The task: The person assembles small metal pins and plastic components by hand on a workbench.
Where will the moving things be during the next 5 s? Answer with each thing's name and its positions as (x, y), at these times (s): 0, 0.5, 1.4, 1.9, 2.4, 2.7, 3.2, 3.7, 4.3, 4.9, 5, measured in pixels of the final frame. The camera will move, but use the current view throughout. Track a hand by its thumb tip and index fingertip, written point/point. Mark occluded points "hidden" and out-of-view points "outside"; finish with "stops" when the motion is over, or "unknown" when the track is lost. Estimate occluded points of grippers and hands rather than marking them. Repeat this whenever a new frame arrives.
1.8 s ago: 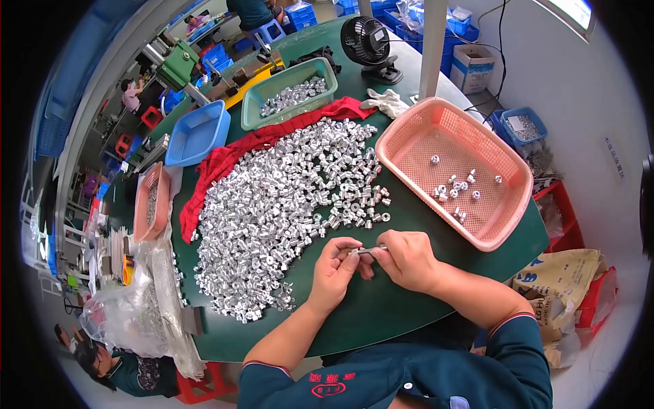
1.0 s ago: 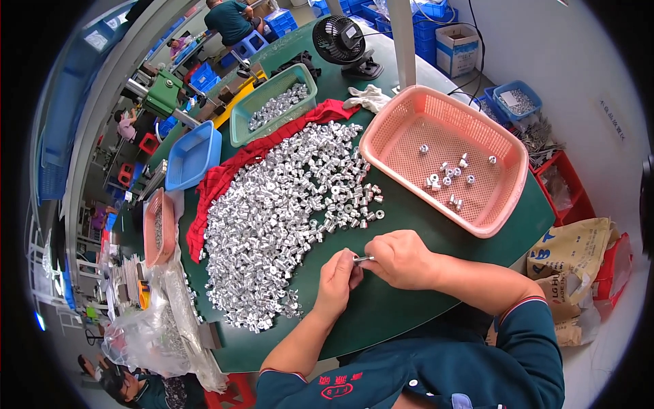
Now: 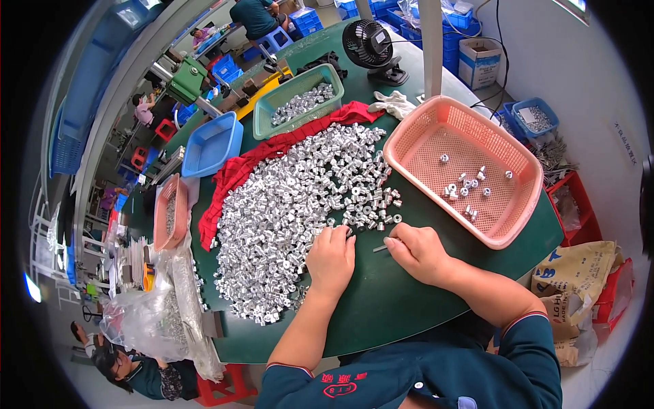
thin metal pin tool: (381, 247) (379, 248) (381, 255) (380, 252) (379, 260) (377, 254) (377, 254) (381, 262) (381, 261) (377, 256) (374, 272)
small silver bushing: (348, 234) (357, 254) (371, 259) (370, 256) (370, 262) (366, 256) (367, 256) (373, 263) (376, 264) (341, 247) (366, 230)
left hand: (354, 238)/(346, 231) (352, 243)/(358, 248) (360, 249)/(367, 251) (366, 253)/(374, 259) (362, 252)/(371, 268) (374, 257)/(370, 256) (372, 255)/(367, 253) (367, 244)/(376, 270) (390, 264)/(379, 259) (335, 237)/(342, 254) (368, 232)/(373, 230)
right hand: (387, 242)/(395, 242) (384, 247)/(394, 244) (382, 260)/(391, 252) (382, 256)/(394, 250) (381, 266)/(393, 259) (383, 255)/(394, 251) (383, 243)/(393, 260) (376, 267)/(393, 261) (385, 247)/(391, 266) (381, 254)/(393, 249) (378, 267)/(391, 261)

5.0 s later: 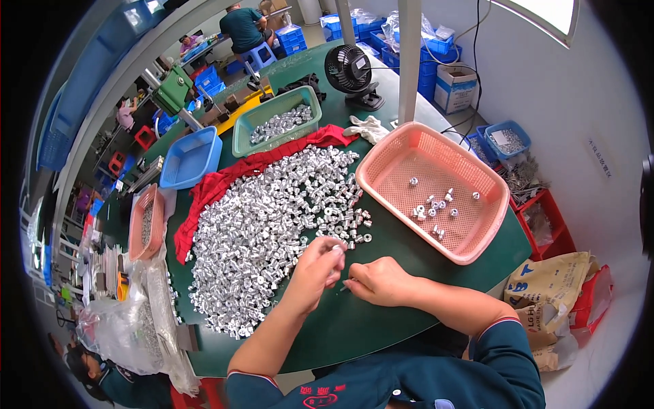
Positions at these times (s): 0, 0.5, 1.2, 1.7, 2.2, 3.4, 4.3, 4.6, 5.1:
thin metal pin tool: (344, 288) (342, 288) (369, 254) (350, 264) (348, 271) (351, 274) (359, 255) (356, 259) (348, 274)
small silver bushing: hidden hidden hidden (330, 265) (337, 272) (340, 275) hidden hidden hidden
small silver bushing: hidden hidden hidden hidden hidden hidden (315, 294) (313, 284) (335, 278)
left hand: (338, 250)/(343, 248) (400, 193)/(401, 191) (352, 263)/(343, 261) (320, 257)/(326, 259) (328, 259)/(333, 269) (333, 262)/(342, 279) (308, 300)/(310, 284) (320, 291)/(312, 284) (347, 285)/(337, 269)
right hand: (347, 283)/(360, 278) (344, 283)/(353, 278) (374, 237)/(379, 251) (356, 259)/(364, 256) (350, 273)/(361, 268) (353, 279)/(363, 271) (364, 245)/(373, 259) (360, 249)/(370, 260) (353, 268)/(363, 269)

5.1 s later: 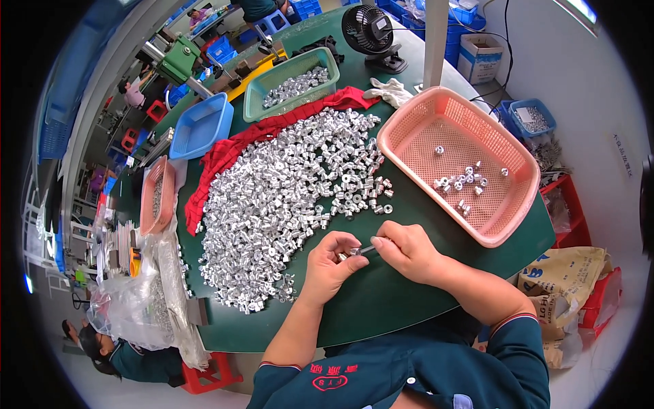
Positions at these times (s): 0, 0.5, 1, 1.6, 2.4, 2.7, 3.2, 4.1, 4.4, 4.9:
thin metal pin tool: (368, 248) (370, 246) (363, 247) (369, 246) (368, 244) (367, 248) (361, 257) (406, 236) (398, 237) (377, 234)
small silver bushing: (354, 253) (359, 249) (347, 250) (359, 248) (359, 247) (362, 251) (345, 225) hidden hidden hidden
left hand: (366, 260)/(356, 242) (355, 249)/(359, 240) (359, 252)/(356, 242) (355, 245)/(359, 257) (367, 248)/(362, 240) (372, 253)/(367, 250) (343, 221)/(351, 218) (385, 213)/(387, 202) (378, 229)/(382, 220) (352, 242)/(353, 234)
right hand: (374, 242)/(384, 244) (374, 246)/(386, 243) (373, 244)/(386, 242) (372, 244)/(383, 241) (372, 238)/(384, 242) (368, 242)/(378, 255) (365, 249)/(379, 249) (407, 215)/(411, 238) (400, 217)/(410, 235) (383, 219)/(392, 236)

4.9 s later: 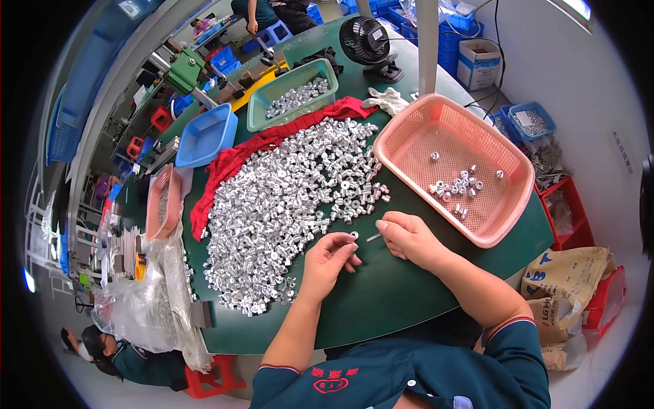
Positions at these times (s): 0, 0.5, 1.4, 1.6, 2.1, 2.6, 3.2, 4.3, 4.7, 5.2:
thin metal pin tool: (374, 237) (365, 250) (365, 249) (365, 250) (364, 248) (362, 250) (362, 255) (369, 255) (377, 235) (372, 238)
small silver bushing: hidden (355, 253) (356, 251) (356, 253) (354, 251) (350, 254) (353, 256) (362, 257) (332, 238) hidden
left hand: (350, 246)/(351, 238) (355, 257)/(354, 241) (358, 258)/(356, 244) (356, 259)/(355, 245) (351, 250)/(360, 249) (354, 256)/(354, 249) (353, 254)/(354, 256) (372, 256)/(366, 248) (324, 232)/(337, 238) (353, 243)/(347, 234)
right hand: (379, 222)/(389, 238) (371, 242)/(382, 243) (370, 245)/(382, 246) (369, 248)/(385, 246) (369, 247)/(382, 243) (364, 251)/(377, 246) (364, 253)/(374, 251) (369, 247)/(378, 262) (383, 229)/(391, 231) (379, 232)/(386, 236)

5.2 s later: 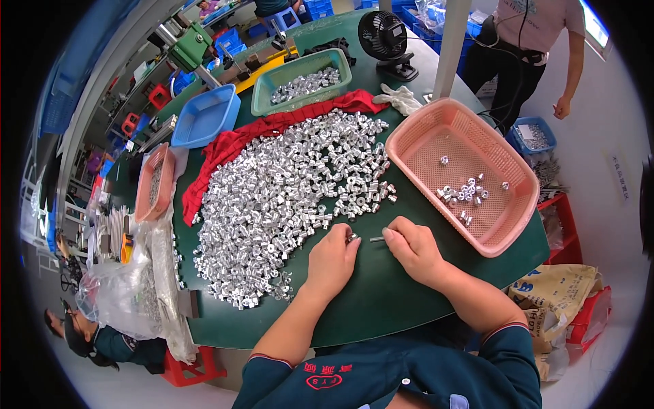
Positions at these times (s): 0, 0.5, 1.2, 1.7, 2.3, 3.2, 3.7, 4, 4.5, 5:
thin metal pin tool: (377, 238) (370, 246) (370, 246) (370, 256) (369, 247) (369, 252) (384, 245) (391, 241) (393, 233) (391, 250)
small silver bushing: (353, 236) (361, 248) (361, 246) (361, 256) (359, 247) (361, 252) hidden hidden hidden hidden
left hand: (355, 241)/(350, 231) (356, 244)/(362, 241) (363, 247)/(361, 244) (355, 240)/(361, 259) (360, 244)/(363, 249) (369, 252)/(362, 249) (374, 243)/(372, 248) (378, 228)/(377, 254) (389, 241)/(380, 239) (380, 237)/(386, 259)
right hand: (385, 233)/(390, 237) (376, 245)/(386, 243) (376, 242)/(385, 241) (370, 258)/(386, 256) (371, 250)/(386, 246) (374, 247)/(383, 250) (389, 245)/(397, 251) (396, 246)/(402, 244) (396, 225)/(405, 238) (387, 252)/(390, 248)

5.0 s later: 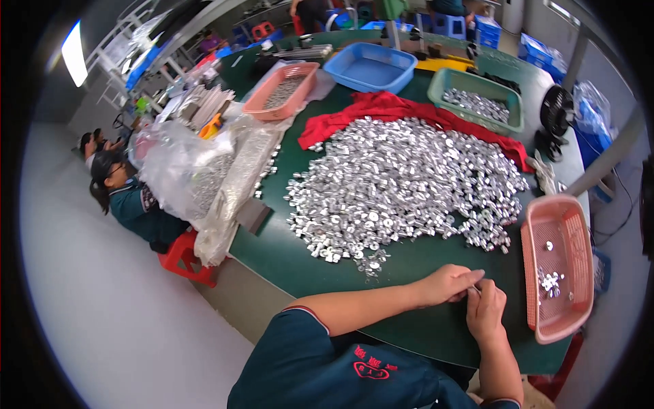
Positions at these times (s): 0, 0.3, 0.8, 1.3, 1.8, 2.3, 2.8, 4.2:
thin metal pin tool: (476, 288) (477, 279) (466, 289) (451, 278) (451, 277) (498, 263) (496, 266) (462, 275)
small silver bushing: hidden (472, 275) (477, 257) (482, 238) hidden hidden hidden hidden
left hand: (481, 273)/(469, 293) (475, 282)/(470, 274) (464, 276)/(451, 291) (484, 241)/(488, 240) (539, 238)/(538, 233) (477, 250)/(485, 241) (475, 255)/(481, 249) (453, 269)/(459, 262)
right hand: (472, 288)/(476, 286) (482, 276)/(472, 287) (468, 285)/(470, 290) (455, 281)/(464, 287) (454, 279)/(465, 283) (503, 268)/(503, 272) (503, 268)/(503, 274) (468, 281)/(476, 283)

